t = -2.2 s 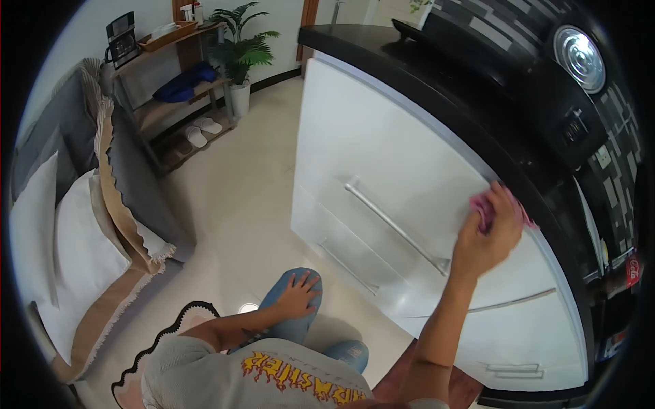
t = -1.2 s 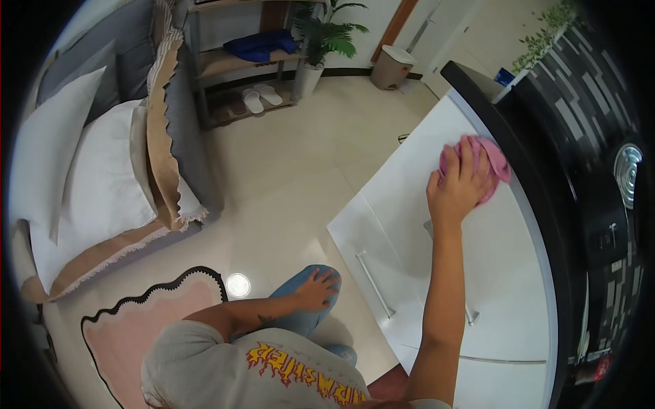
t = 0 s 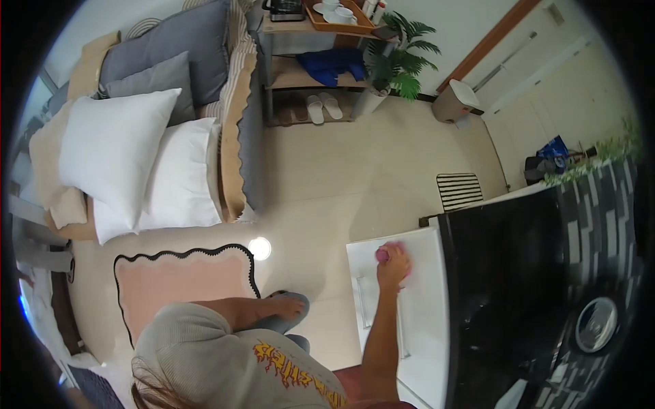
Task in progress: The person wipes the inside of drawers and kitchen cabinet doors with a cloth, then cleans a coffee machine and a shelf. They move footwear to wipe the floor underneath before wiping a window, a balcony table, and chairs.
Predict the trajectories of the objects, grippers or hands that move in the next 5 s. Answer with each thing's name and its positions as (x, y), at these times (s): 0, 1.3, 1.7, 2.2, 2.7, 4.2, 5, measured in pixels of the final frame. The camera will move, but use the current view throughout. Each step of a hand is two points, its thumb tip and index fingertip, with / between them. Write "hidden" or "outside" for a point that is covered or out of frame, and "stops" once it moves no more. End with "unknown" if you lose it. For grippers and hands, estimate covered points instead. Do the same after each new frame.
pink cloth: (390, 258) (394, 157) (392, 169) (397, 170) (437, 166) (482, 129) (396, 50)
blue fabric bag: (332, 65) (332, 65) (332, 65) (357, 80) (388, 101) (465, 85) (465, 85)
left hand: (293, 316)/(299, 311) (316, 99)/(314, 103) unknown
right hand: (387, 257)/(385, 247) (390, 147)/(387, 146) (398, 166)/(398, 168) (403, 168)/(405, 169) (442, 160)/(443, 166) (482, 125)/(479, 123) (398, 45)/(385, 43)

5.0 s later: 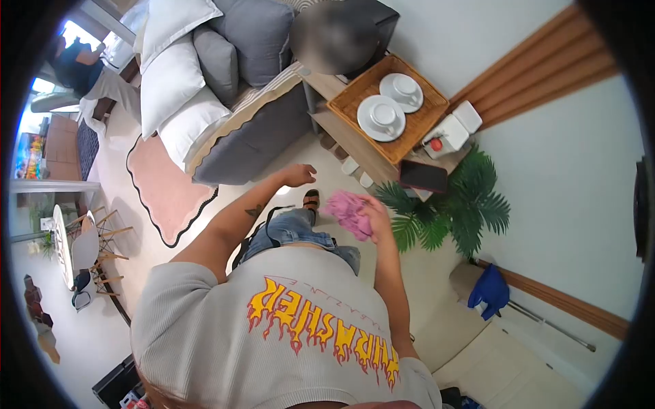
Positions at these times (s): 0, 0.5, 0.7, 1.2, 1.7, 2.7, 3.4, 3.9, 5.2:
pink cloth: (348, 213) (348, 114) (367, 35) outside (348, 7) (298, 62) (336, 47) (316, 69) (319, 117)
left hand: (315, 179)/(314, 171) (301, 97)/(300, 87) (311, 47)/(308, 32) (320, 27)/(329, 10) (324, 26)/(329, 10) (299, 57)/(312, 54) (326, 49)/(341, 44) (306, 74)/(317, 69) (325, 106)/(332, 102)
right hand: (359, 210)/(355, 194) (364, 114)/(367, 97) (376, 40)/(378, 24) outside (345, 15)/(347, 5) (314, 44)/(312, 50) (340, 71)/(357, 71) (334, 73)/(355, 73) (377, 133)/(384, 143)

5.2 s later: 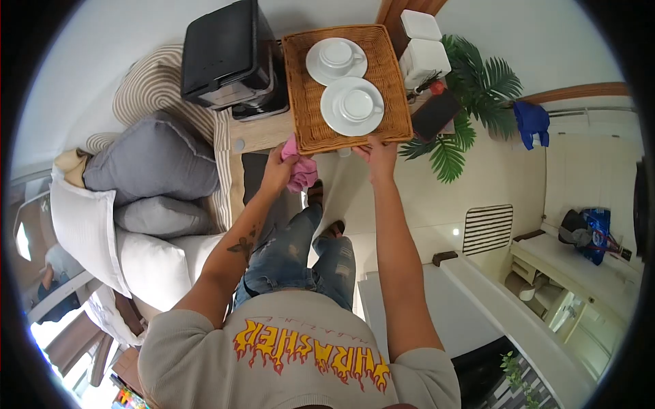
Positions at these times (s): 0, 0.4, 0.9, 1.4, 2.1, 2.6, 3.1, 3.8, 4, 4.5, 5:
pink cloth: (300, 167) (294, 167) (326, 204) (294, 135) (277, 116) (369, 139) (381, 107) (328, 174) (319, 179) (339, 153) (350, 159)
wicker tray with cups: (346, 88) (346, 86) (316, 130) (316, 130) (316, 130) (316, 130) (316, 130) hidden hidden hidden hidden
pair of white slippers: hidden hidden (360, 149) (360, 149) (360, 149) (360, 149) (360, 149) (360, 149) (359, 148) (370, 161) (401, 212)
left hand: (292, 154)/(290, 140) (288, 157)/(284, 147) (325, 200)/(324, 190) (300, 133)/(291, 125) (285, 111)/(274, 108) (366, 145)/(370, 136) (401, 114)/(401, 105) (330, 172)/(329, 167) (322, 176)/(322, 173) (341, 149)/(340, 142) (351, 120)/(352, 116)
right hand: (369, 129)/(379, 127) (366, 135)/(371, 131) (430, 151)/(427, 150) (414, 183)/(412, 182) (373, 165)/(372, 163) (365, 173)/(363, 171) (382, 185)/(381, 184) (355, 157)/(356, 151) (347, 144)/(348, 137) (372, 164)/(373, 161) (402, 221)/(403, 219)

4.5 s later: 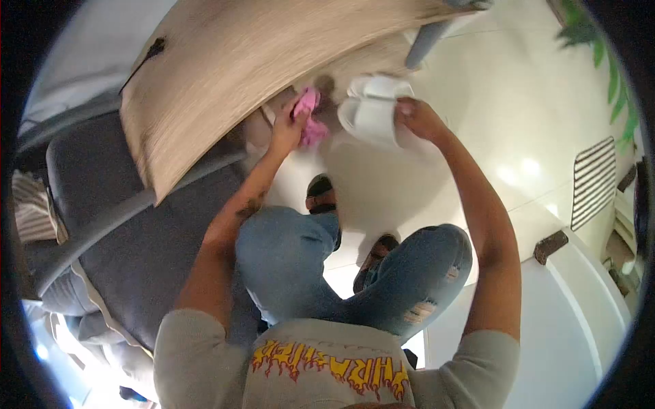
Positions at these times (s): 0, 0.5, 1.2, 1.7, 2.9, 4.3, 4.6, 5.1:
pink cloth: (309, 116) (344, 118) (384, 122) (304, 177) (255, 149) (271, 192) (245, 223) hidden
pair of white slippers: (377, 110) (492, 218) (478, 188) (355, 84) hidden (351, 74) stops
pair of brown slippers: (264, 125) (264, 125) (264, 125) (264, 125) (343, 148) (260, 130) stops
left hand: (307, 105)/(303, 92) (326, 45)/(324, 38) (380, 126)/(389, 116) (298, 174)/(303, 163) (239, 136)/(238, 132) (273, 200)/(272, 189) (235, 199)/(233, 195) (106, 389)/(112, 370)
right hand: (395, 114)/(394, 106) (493, 227)/(492, 219) (476, 196)/(475, 187) (337, 70)/(341, 58) (360, 126)/(357, 124) (280, 133)/(275, 115) (508, 267)/(512, 247) outside

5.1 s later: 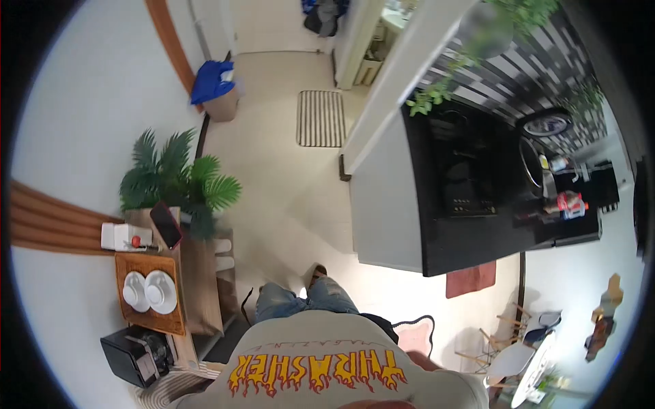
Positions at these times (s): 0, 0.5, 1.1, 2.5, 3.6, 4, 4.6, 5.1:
pink cloth: hidden hidden hidden (438, 307) (505, 381) (504, 392) outside outside
left hand: (233, 348)/(235, 346) (230, 296)/(231, 297) (230, 233)/(230, 237) (447, 315)/(442, 314) (504, 386)/(502, 386) (505, 395)/(504, 392) outside outside
right hand: (383, 351)/(383, 352) (358, 344)/(353, 341) (328, 326)/(323, 322) outside/(402, 408) outside outside unknown

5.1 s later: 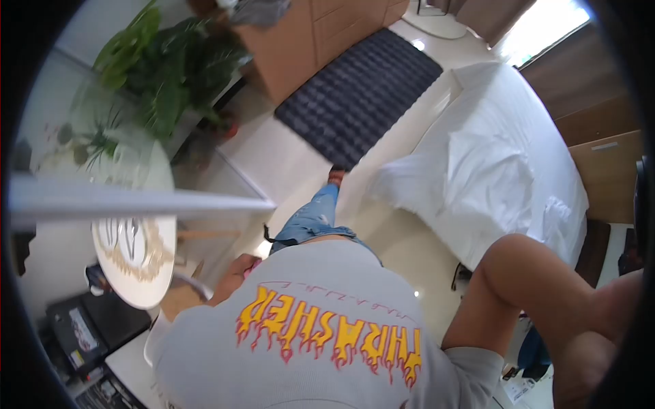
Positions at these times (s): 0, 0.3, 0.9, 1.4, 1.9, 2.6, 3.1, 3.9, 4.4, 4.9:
pink cloth: (252, 269) (286, 128) hidden hidden (475, 6) (547, 39) (581, 70) (584, 83) (575, 76) (579, 83)
brown curtain: (568, 77) (568, 77) (568, 77) (568, 77) (568, 77) (568, 77) (594, 76) (609, 112) (604, 121) (599, 128)
left hand: (260, 249)/(262, 252) (300, 117)/(303, 123) unknown

